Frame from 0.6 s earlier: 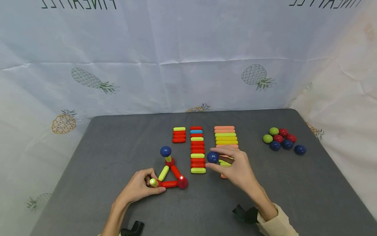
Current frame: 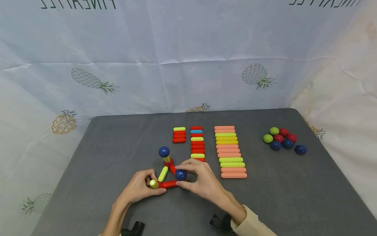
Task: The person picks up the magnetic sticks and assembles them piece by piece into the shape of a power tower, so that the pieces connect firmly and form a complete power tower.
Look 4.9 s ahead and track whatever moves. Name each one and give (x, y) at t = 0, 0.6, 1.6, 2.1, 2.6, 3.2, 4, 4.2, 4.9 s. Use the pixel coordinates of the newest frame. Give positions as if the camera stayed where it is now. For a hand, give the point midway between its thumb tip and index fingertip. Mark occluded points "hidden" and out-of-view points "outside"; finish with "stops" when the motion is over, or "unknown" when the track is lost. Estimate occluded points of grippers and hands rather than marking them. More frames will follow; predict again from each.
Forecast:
blue magnetic ball: (181, 175) (184, 173) (185, 173) (178, 167) (170, 158) (168, 156) stops
blue magnetic ball: (300, 150) (300, 150) (301, 149) (300, 150) (292, 141) (243, 138) (180, 177) stops
left hand: (159, 191) (159, 196) (166, 169) (157, 179) (155, 188) (157, 191) stops
right hand: (174, 179) (188, 172) (305, 147) (302, 150) (292, 140) (239, 141) (175, 182) stops

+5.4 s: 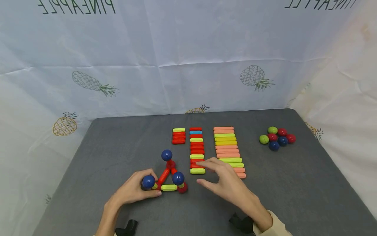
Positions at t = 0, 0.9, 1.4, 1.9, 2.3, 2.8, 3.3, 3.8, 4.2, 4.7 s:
triangular magnetic tower frame: (168, 180) (169, 180) (169, 180) (169, 180) (168, 180) (168, 181) (167, 185) (163, 186) (161, 187) (167, 186)
long pink magnetic stick: (240, 176) (231, 175) (230, 177) (228, 178) (221, 173) (167, 162) (157, 177) (161, 182) (162, 183) (164, 184)
right hand: (197, 176) (227, 179) (228, 182) (227, 183) (219, 177) (166, 167) (156, 181) (159, 186) (158, 187) (161, 177)

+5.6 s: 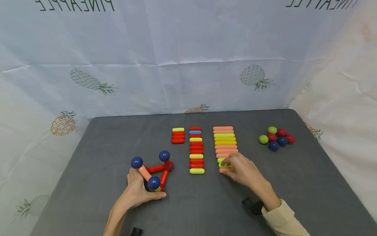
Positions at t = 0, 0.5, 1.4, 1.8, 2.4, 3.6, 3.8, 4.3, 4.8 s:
triangular magnetic tower frame: (158, 175) (161, 178) (165, 182) (163, 185) (159, 187) (160, 180) (164, 180) (158, 181) (158, 180)
blue magnetic ball: (164, 156) (172, 167) (175, 180) (173, 180) (172, 180) (174, 181) (174, 181) (165, 187) (163, 186)
blue magnetic ball: (154, 183) (149, 187) (147, 184) (146, 184) (145, 184) (145, 183) (145, 183) (137, 178) (136, 176)
long pink magnetic stick: (145, 173) (149, 173) (156, 173) (154, 177) (155, 171) (157, 169) (156, 172) (153, 170) (152, 169)
long pink magnetic stick: (227, 170) (227, 174) (173, 153) (154, 170) (158, 181) (160, 186) (160, 185) (150, 185) (149, 184)
left hand: (153, 182) (156, 183) (152, 182) (150, 187) (148, 186) (151, 187) (152, 186) (142, 182) (141, 181)
right hand: (223, 172) (225, 178) (171, 159) (153, 175) (155, 186) (152, 188) (154, 184) (192, 169) (206, 169)

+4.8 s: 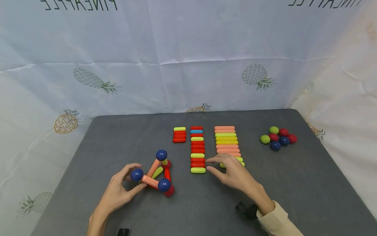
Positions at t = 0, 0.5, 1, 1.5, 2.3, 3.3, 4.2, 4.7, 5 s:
blue magnetic ball: (164, 185) (164, 186) (145, 190) (146, 189) (145, 187) (146, 187) (147, 187) (146, 183) (147, 182)
blue magnetic ball: (137, 174) (137, 175) (135, 163) (141, 160) (157, 158) (157, 158) (157, 158) (161, 155) (161, 155)
long pink magnetic stick: (154, 168) (153, 169) (152, 167) (156, 166) hidden hidden (168, 172) stops
long pink magnetic stick: (150, 182) (150, 182) (144, 176) (147, 175) (155, 176) (156, 174) (156, 173) (158, 171) (158, 170)
long lime green magnetic stick: (232, 165) (230, 165) (230, 168) (227, 168) (167, 164) (164, 185) stops
left hand: (142, 179) (148, 185) (140, 178) (153, 183) (156, 183) (150, 190) (159, 192) (160, 189) (161, 189)
right hand: (207, 168) (223, 166) (226, 171) (222, 172) (166, 168) (157, 190) (164, 166) (180, 149) (175, 143)

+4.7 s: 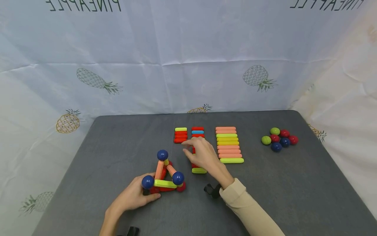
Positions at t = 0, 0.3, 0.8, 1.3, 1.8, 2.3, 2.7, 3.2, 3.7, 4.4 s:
triangular magnetic tower frame: (167, 180) (167, 179) (168, 179) (169, 177) (170, 176) (165, 180) (165, 180) (165, 179) (167, 176) (163, 171)
blue magnetic ball: (148, 182) (148, 181) (149, 179) (150, 177) (151, 178) (151, 179) (151, 179) (151, 179) (149, 177) (142, 163)
blue magnetic ball: (163, 155) (163, 155) (165, 154) (166, 152) (163, 152) (166, 153) (166, 153) (166, 153) (165, 151) (169, 150)
long pink magnetic stick: (159, 170) (159, 170) (160, 169) (162, 167) (163, 167) (163, 162) (163, 164) (163, 165) (161, 166) (159, 161)
long lime green magnetic stick: (166, 184) (165, 184) (166, 182) (167, 181) (168, 181) (161, 182) (160, 182) (160, 183) (166, 183) (152, 174)
short red magnetic stick: (180, 141) (178, 141) (177, 146) (180, 142) (172, 155) (164, 174) (165, 176) (165, 178) (163, 178) (153, 170)
left hand: (161, 189) (162, 188) (164, 185) (166, 183) (167, 182) (167, 184) (167, 184) (167, 185) (164, 182) (147, 172)
right hand: (181, 149) (177, 144) (177, 148) (174, 144) (165, 158) (156, 180) (159, 182) (158, 182) (163, 160) (177, 139)

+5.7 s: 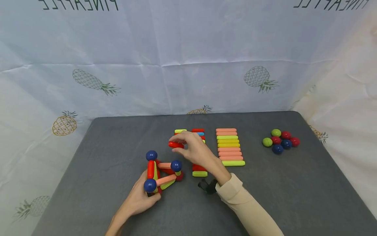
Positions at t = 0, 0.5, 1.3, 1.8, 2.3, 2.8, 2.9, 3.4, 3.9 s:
triangular magnetic tower frame: (164, 176) (164, 178) (159, 180) (159, 180) (156, 174) (156, 174) (156, 173) (158, 170) (163, 172)
blue magnetic ball: (151, 156) (156, 153) (156, 153) (157, 153) (157, 150) (157, 151) (159, 150) (166, 152) (176, 161)
blue magnetic ball: (176, 166) (178, 167) hidden hidden (162, 177) (163, 177) (162, 177) (155, 179) (151, 182)
long pink magnetic stick: (166, 180) (165, 180) hidden hidden (162, 166) (162, 166) (164, 166) (164, 169) (166, 176)
long lime green magnetic stick: (156, 172) (157, 173) (158, 166) (157, 166) (152, 164) (152, 163) (153, 163) (155, 162) (164, 163)
short red magnetic stick: (151, 169) (153, 166) (153, 166) (152, 166) (147, 160) (147, 160) (148, 159) (153, 155) (163, 157)
short red magnetic stick: (176, 145) (165, 170) (161, 178) (162, 176) (149, 174) (148, 174) (149, 173) (147, 169) (151, 166)
short red magnetic stick: (176, 134) (176, 134) (176, 134) (176, 134) (176, 134) (177, 137) (177, 137) (179, 143) (178, 144)
left hand: (158, 183) (158, 186) (160, 187) (157, 187) (138, 174) (154, 182) (154, 181) (152, 176) (158, 179)
right hand: (169, 149) (159, 174) (157, 183) (155, 181) (177, 142) (177, 138) (177, 139) (178, 145) (174, 147)

